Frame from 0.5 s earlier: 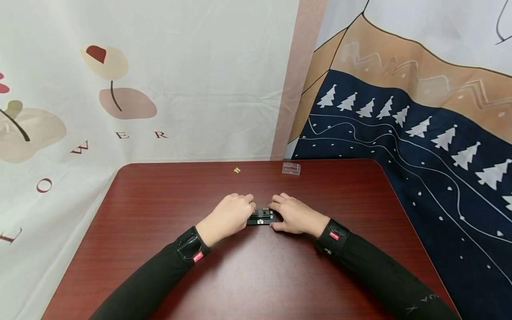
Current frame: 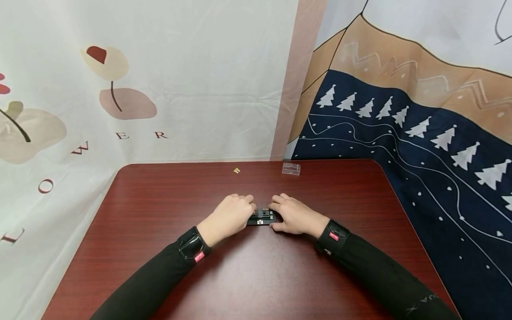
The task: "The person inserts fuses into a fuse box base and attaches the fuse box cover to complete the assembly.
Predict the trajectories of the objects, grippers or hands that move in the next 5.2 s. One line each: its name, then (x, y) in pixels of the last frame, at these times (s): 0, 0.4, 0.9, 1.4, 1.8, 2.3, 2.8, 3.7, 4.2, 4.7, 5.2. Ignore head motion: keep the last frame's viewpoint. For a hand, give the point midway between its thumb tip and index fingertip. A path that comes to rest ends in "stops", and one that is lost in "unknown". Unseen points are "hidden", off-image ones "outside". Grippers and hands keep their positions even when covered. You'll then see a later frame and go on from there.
left hand: (250, 214) (250, 215) (250, 217) (254, 216) (254, 216) (254, 216) (254, 217) (254, 214) (242, 192) (234, 171) (233, 169)

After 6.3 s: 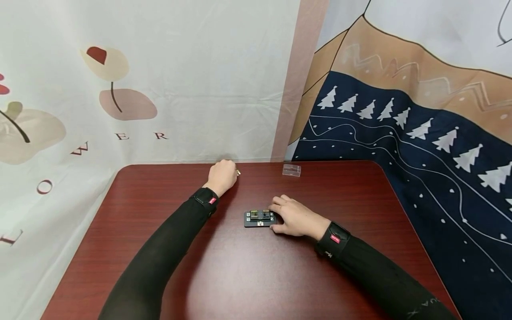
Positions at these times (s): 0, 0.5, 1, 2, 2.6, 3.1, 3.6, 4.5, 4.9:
small yellow blade fuse: (238, 172) (238, 173) (239, 174) (241, 173) (251, 177) (264, 189) (269, 204) (269, 211) (269, 213)
left hand: (235, 173) (236, 174) (235, 174) (239, 174) (249, 177) (263, 191) (267, 205) (267, 214) (267, 216)

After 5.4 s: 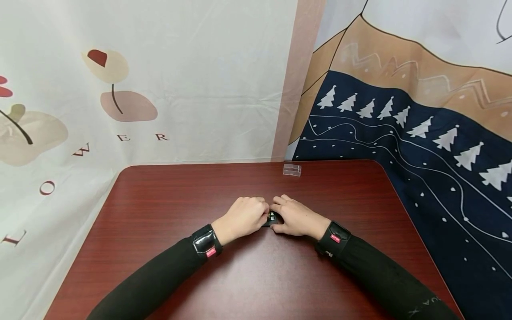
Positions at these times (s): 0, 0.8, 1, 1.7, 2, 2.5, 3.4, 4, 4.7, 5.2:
left hand: (266, 217) (266, 218) (266, 218) (266, 219) (267, 219) (267, 219) (257, 213) (252, 222) stops

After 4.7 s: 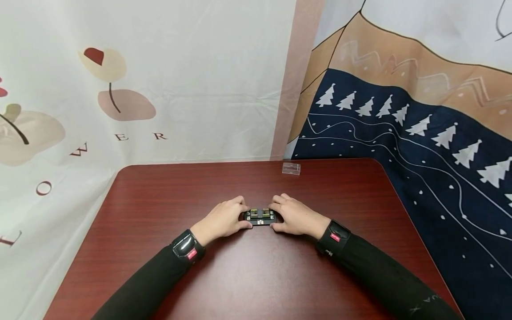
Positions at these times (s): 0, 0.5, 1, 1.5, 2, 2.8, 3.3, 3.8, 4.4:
clear plastic fuse box cover: (291, 168) (291, 168) (291, 168) (291, 168) (290, 170) (290, 168) (281, 176) (272, 187) (263, 200)
right hand: (270, 220) (273, 216) (293, 184) (298, 169) (298, 169) (298, 169) (290, 178) (280, 188) (272, 201)

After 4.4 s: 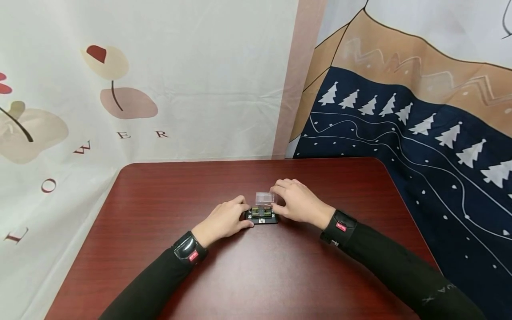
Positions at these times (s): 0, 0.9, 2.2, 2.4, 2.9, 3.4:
clear plastic fuse box cover: (265, 199) (260, 209) stops
right hand: (273, 200) (269, 211) stops

